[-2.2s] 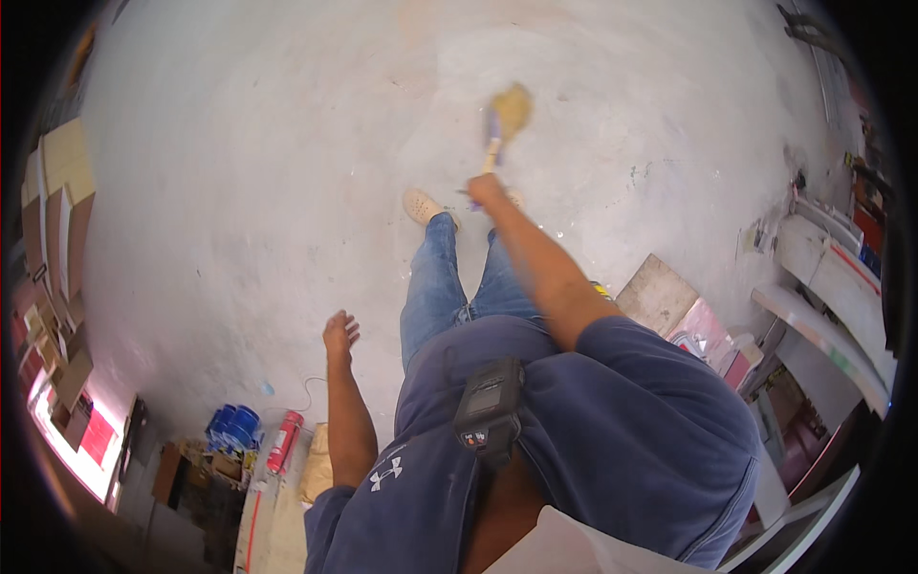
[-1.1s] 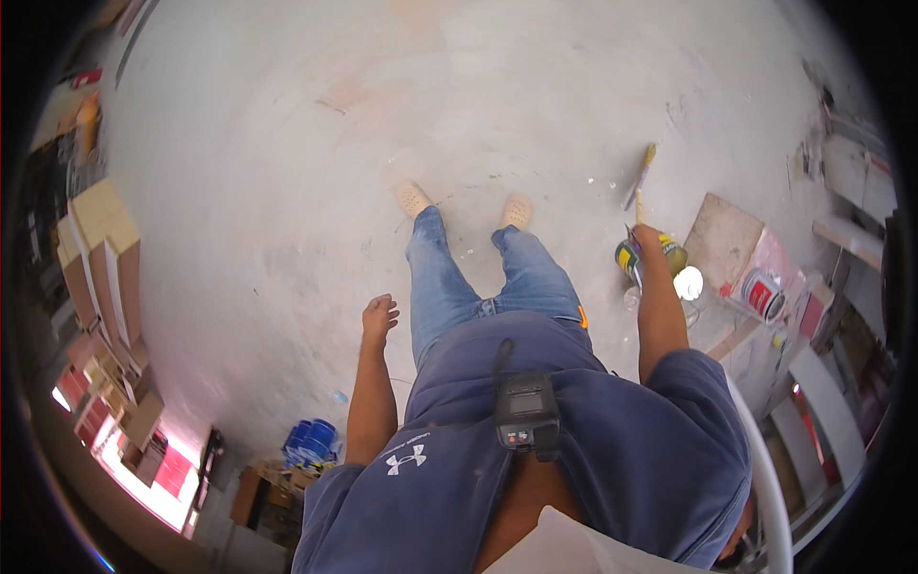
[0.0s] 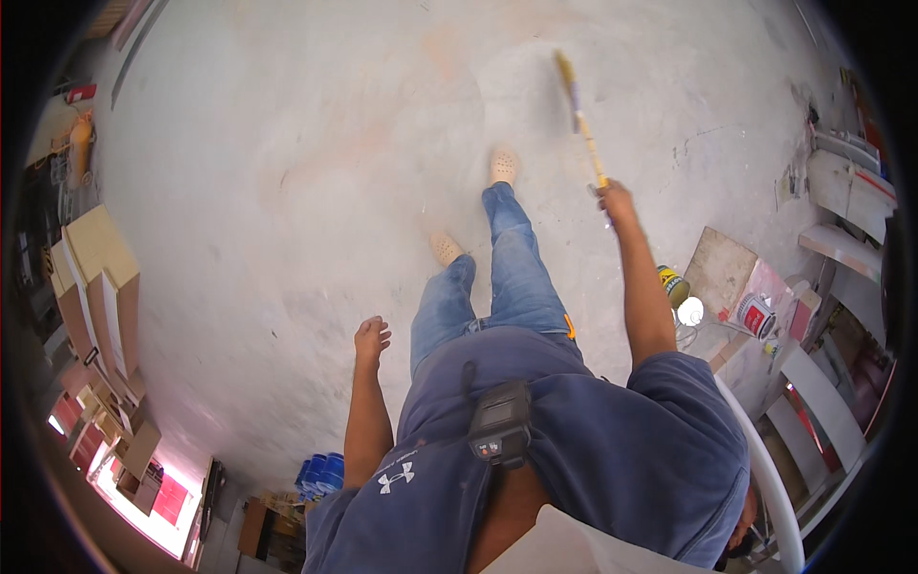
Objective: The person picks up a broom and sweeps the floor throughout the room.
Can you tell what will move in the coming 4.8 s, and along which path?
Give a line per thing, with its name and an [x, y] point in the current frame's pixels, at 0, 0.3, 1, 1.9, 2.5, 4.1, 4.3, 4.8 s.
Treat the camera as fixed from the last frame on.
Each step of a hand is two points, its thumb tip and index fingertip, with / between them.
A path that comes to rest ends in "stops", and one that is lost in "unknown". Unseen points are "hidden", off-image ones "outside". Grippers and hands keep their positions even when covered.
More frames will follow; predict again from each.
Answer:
yellow and purple broom: [581, 122] [658, 99] [497, 48] [557, 65] [370, 127] outside outside outside
left hand: [377, 322]/[379, 321] [382, 304]/[383, 306] [419, 261]/[420, 268] [389, 256]/[393, 258] [392, 277]/[397, 278] [387, 149]/[391, 159] [383, 140]/[387, 149] [372, 137]/[377, 146]
right hand: [594, 191]/[596, 185] [653, 135]/[651, 141] [498, 108]/[503, 104] [567, 114]/[569, 114] [432, 160]/[430, 158] [545, 27]/[548, 29] [606, 19]/[607, 21] outside

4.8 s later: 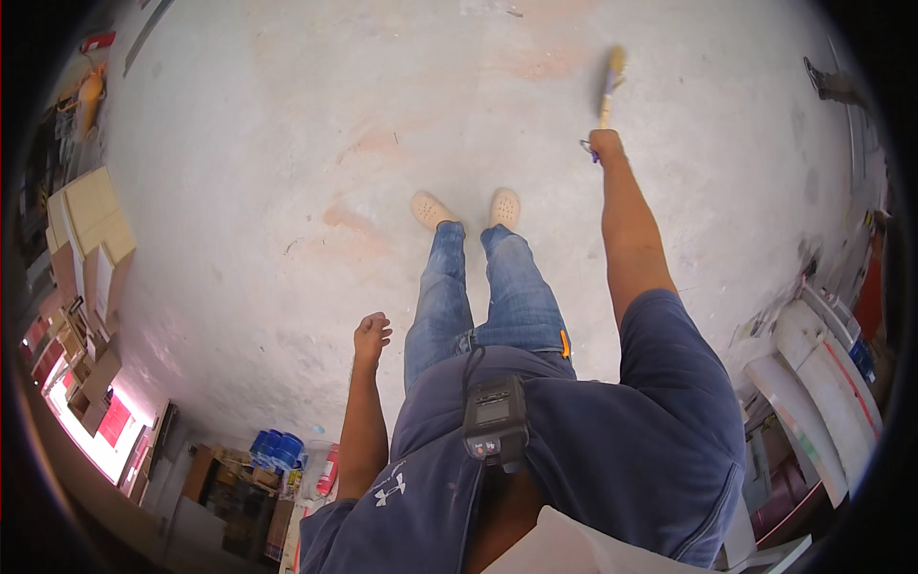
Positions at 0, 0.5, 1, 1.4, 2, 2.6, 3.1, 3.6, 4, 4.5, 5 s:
yellow and purple broom: [608, 99] [398, 148] [550, 97] [525, 93] [399, 169] [384, 181] [622, 143] [689, 72] [550, 13] outside outside
left hand: [383, 315]/[385, 313] [391, 316]/[394, 313] [392, 316]/[397, 314] [388, 311]/[392, 307] [388, 316]/[393, 315] [373, 298]/[379, 298] [364, 245]/[366, 248] [431, 134]/[428, 145] [441, 130]/[439, 138] [432, 152]/[430, 162] [456, 165]/[456, 174]
right hand: [597, 139]/[597, 145] [427, 200]/[428, 197] [590, 166]/[591, 154] [539, 129]/[546, 138] [480, 214]/[475, 196] [459, 225]/[461, 214] [614, 239]/[616, 239] [675, 105]/[677, 113] [560, 72]/[558, 72] [642, 68]/[639, 55] [610, 1]/[611, 6]

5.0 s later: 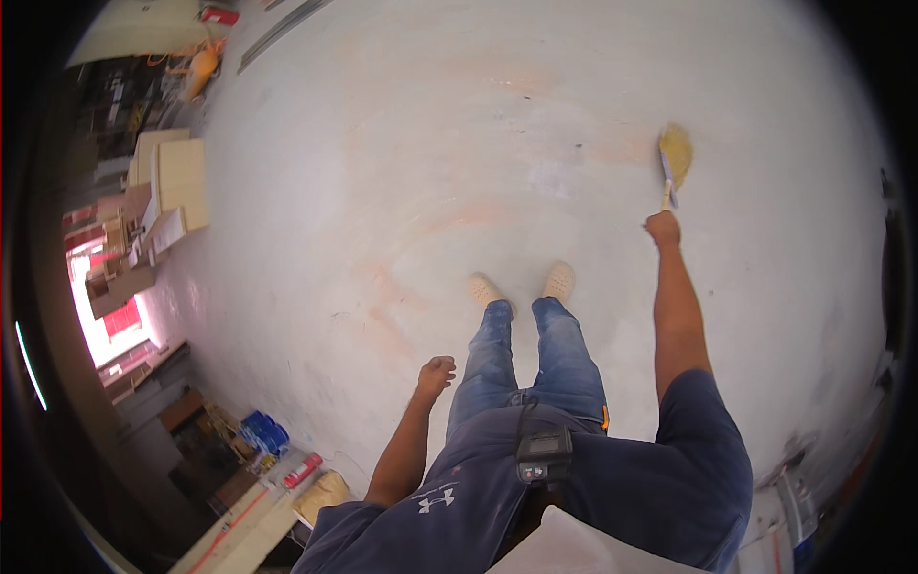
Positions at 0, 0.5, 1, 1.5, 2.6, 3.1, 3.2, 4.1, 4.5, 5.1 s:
yellow and purple broom: [670, 182] [503, 205] [589, 184] [514, 236] [726, 190] [636, 113] [601, 98] [577, 91] [460, 165] [626, 75]
left hand: [450, 361]/[451, 361] [461, 367]/[464, 366] [433, 360]/[438, 359] [439, 369]/[445, 371] [427, 305]/[432, 308] [445, 266]/[449, 269] [444, 259]/[447, 263] [425, 264]/[431, 269] [421, 281]/[427, 285] [422, 248]/[426, 255]
right hand: [652, 222]/[653, 224] [524, 265]/[527, 259] [618, 265]/[621, 249] [528, 284]/[532, 282] [720, 246]/[720, 252] [636, 153]/[642, 156] [596, 139]/[600, 142] [609, 154]/[612, 147] [500, 212]/[505, 212] [661, 147]/[665, 137]

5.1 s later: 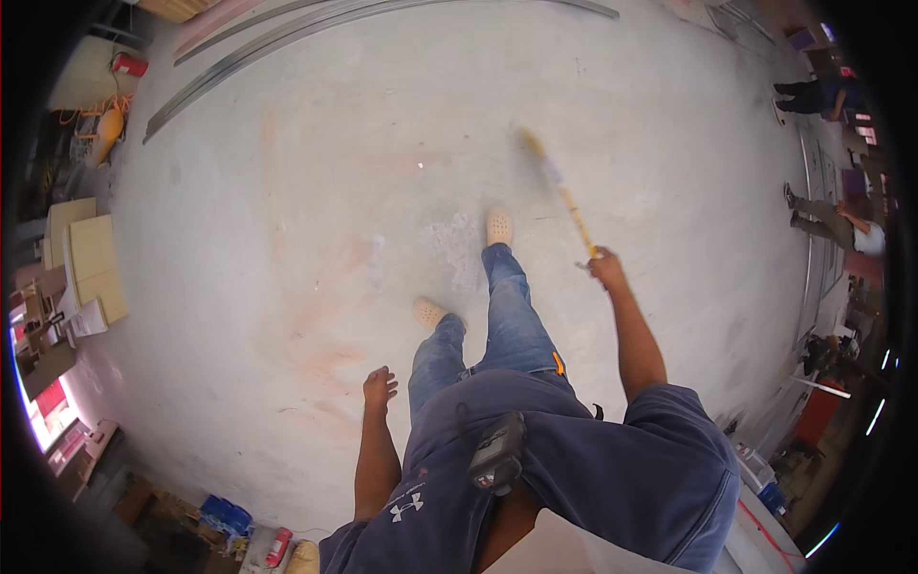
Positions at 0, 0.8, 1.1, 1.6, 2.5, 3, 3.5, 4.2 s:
yellow and purple broom: [559, 188] [456, 171] [428, 177] [528, 70] [336, 250] [470, 75] [378, 257] [342, 228]
left hand: [383, 371]/[384, 372] [428, 290]/[428, 295] [424, 314]/[425, 318] [422, 329]/[425, 329] [448, 355]/[452, 352] [487, 339]/[492, 340] [462, 365]/[467, 361] [440, 370]/[448, 367]
right hand: [586, 262]/[588, 247] [485, 228]/[486, 225] [509, 215]/[498, 202] [549, 104]/[553, 107] [399, 241]/[393, 234] [506, 112]/[507, 115] [413, 291]/[418, 287] [413, 188]/[407, 184]

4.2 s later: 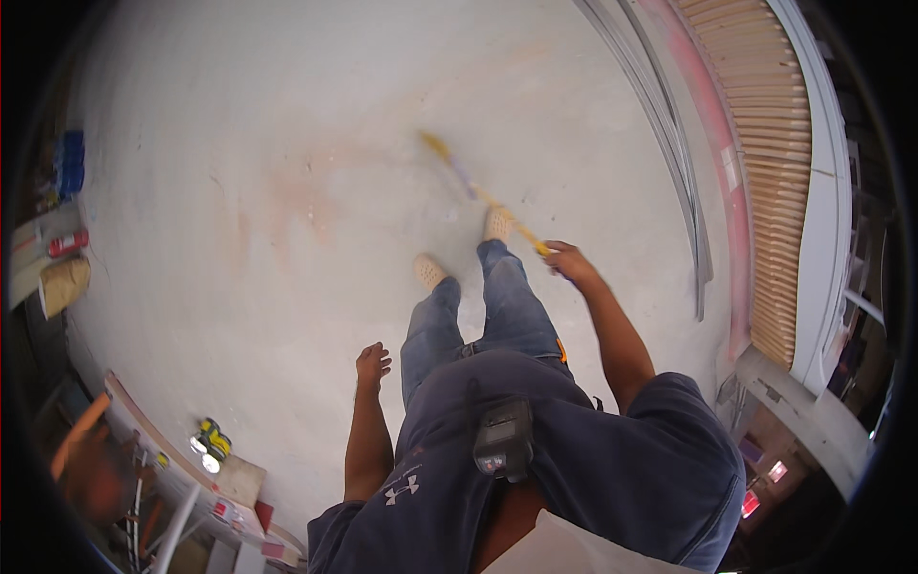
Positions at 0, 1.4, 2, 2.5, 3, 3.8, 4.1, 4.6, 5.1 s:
yellow and purple broom: [478, 192] [426, 104] [610, 104] [484, 122] [459, 110] [337, 191] [259, 196] [445, 66] [274, 146]
left hand: [380, 344]/[381, 344] [424, 294]/[423, 299] [433, 273]/[433, 277] [431, 279]/[432, 284] [421, 284]/[425, 287] [387, 351]/[395, 350] [382, 328]/[392, 328] [333, 310]/[342, 311] [350, 260]/[363, 260]
right hand: [548, 261]/[543, 247] [440, 157]/[442, 158] [619, 160]/[621, 159] [476, 188]/[479, 189] [542, 150]/[538, 151] [355, 222]/[352, 223] [300, 199]/[306, 198] [479, 79]/[482, 81] [297, 162]/[297, 161]

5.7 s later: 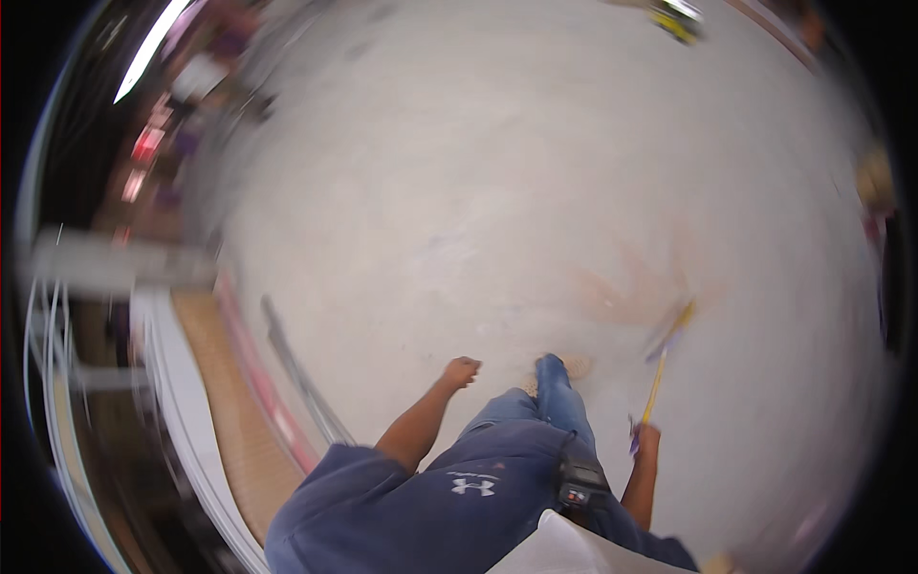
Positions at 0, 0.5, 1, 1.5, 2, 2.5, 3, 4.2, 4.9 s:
yellow and purple broom: [663, 360] [508, 333] [631, 309] [740, 293] [607, 319] [728, 285] [593, 272] [597, 223] [647, 184]
left hand: [479, 363]/[477, 367] [458, 412]/[458, 416] [487, 423]/[485, 425] [535, 391]/[529, 392] [533, 397]/[528, 400] [536, 404]/[532, 407] [539, 400]/[535, 403] [522, 350]/[521, 355] [552, 345]/[548, 354]
right hand: [638, 424]/[636, 428] [556, 374]/[558, 376] [659, 346]/[658, 349] [743, 334]/[743, 337] [632, 369]/[629, 365] [736, 331]/[736, 333] [626, 329]/[620, 324] [635, 276]/[631, 271] [690, 214]/[692, 220]

